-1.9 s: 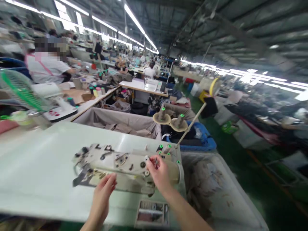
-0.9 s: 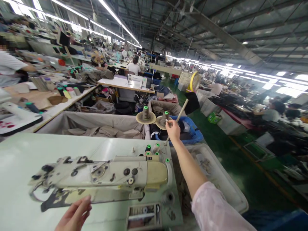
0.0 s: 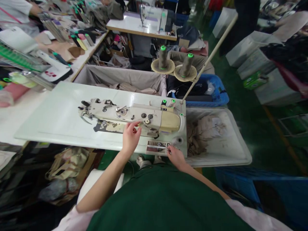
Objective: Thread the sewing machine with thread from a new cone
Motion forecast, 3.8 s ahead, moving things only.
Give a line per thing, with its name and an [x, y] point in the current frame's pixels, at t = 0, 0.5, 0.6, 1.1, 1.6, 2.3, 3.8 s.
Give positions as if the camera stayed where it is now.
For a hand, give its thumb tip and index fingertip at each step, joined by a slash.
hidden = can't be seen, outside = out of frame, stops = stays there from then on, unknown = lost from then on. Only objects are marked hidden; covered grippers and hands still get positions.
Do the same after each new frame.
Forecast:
thin strand of sewing thread: [140, 124] [143, 123] [143, 123] [145, 121] [137, 137] [120, 168] [126, 115]
right hand: [169, 152]/[167, 151] [171, 151]/[171, 150] [170, 151]/[170, 150] [169, 150]/[169, 150] [167, 152]/[167, 151] [137, 135]/[135, 138] [141, 144]/[138, 142]

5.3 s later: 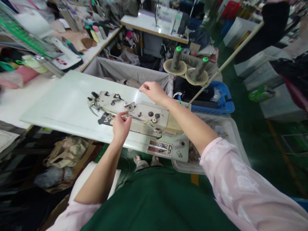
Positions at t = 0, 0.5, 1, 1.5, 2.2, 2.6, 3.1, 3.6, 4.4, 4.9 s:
small dark thread snips: [146, 87] [141, 89] [136, 90] [132, 89] [122, 85] [142, 84] hidden hidden [155, 85] hidden
thin strand of sewing thread: [130, 114] [127, 114] [127, 117] [128, 119] [131, 127] [133, 133] [134, 146] [135, 149] [111, 162] [114, 157]
left hand: [130, 116]/[127, 112] [127, 118]/[125, 114] [126, 121]/[126, 119] [127, 122]/[128, 122] [132, 129]/[135, 131] [130, 137]/[134, 138] [130, 148]/[135, 149] [132, 151]/[136, 151] [109, 161]/[108, 165] unknown
right hand: [140, 87]/[142, 92] [142, 98]/[133, 97] [132, 95]/[132, 95] [137, 104]/[139, 105] [114, 95]/[120, 96] [134, 91]/[139, 93] [125, 134]/[127, 135] [126, 115]/[127, 116] [149, 88]/[149, 91] [140, 116]/[138, 116]

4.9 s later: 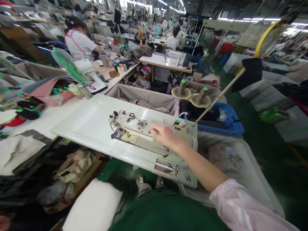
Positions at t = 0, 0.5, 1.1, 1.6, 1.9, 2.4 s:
thin strand of sewing thread: [129, 168] [131, 163] [134, 169] [136, 172] [140, 174] [152, 181]
right hand: [153, 132]/[150, 132] [126, 202]/[136, 198] [158, 147]/[152, 151] [154, 145]/[151, 146] [152, 144]/[149, 145] [154, 149]/[151, 150]

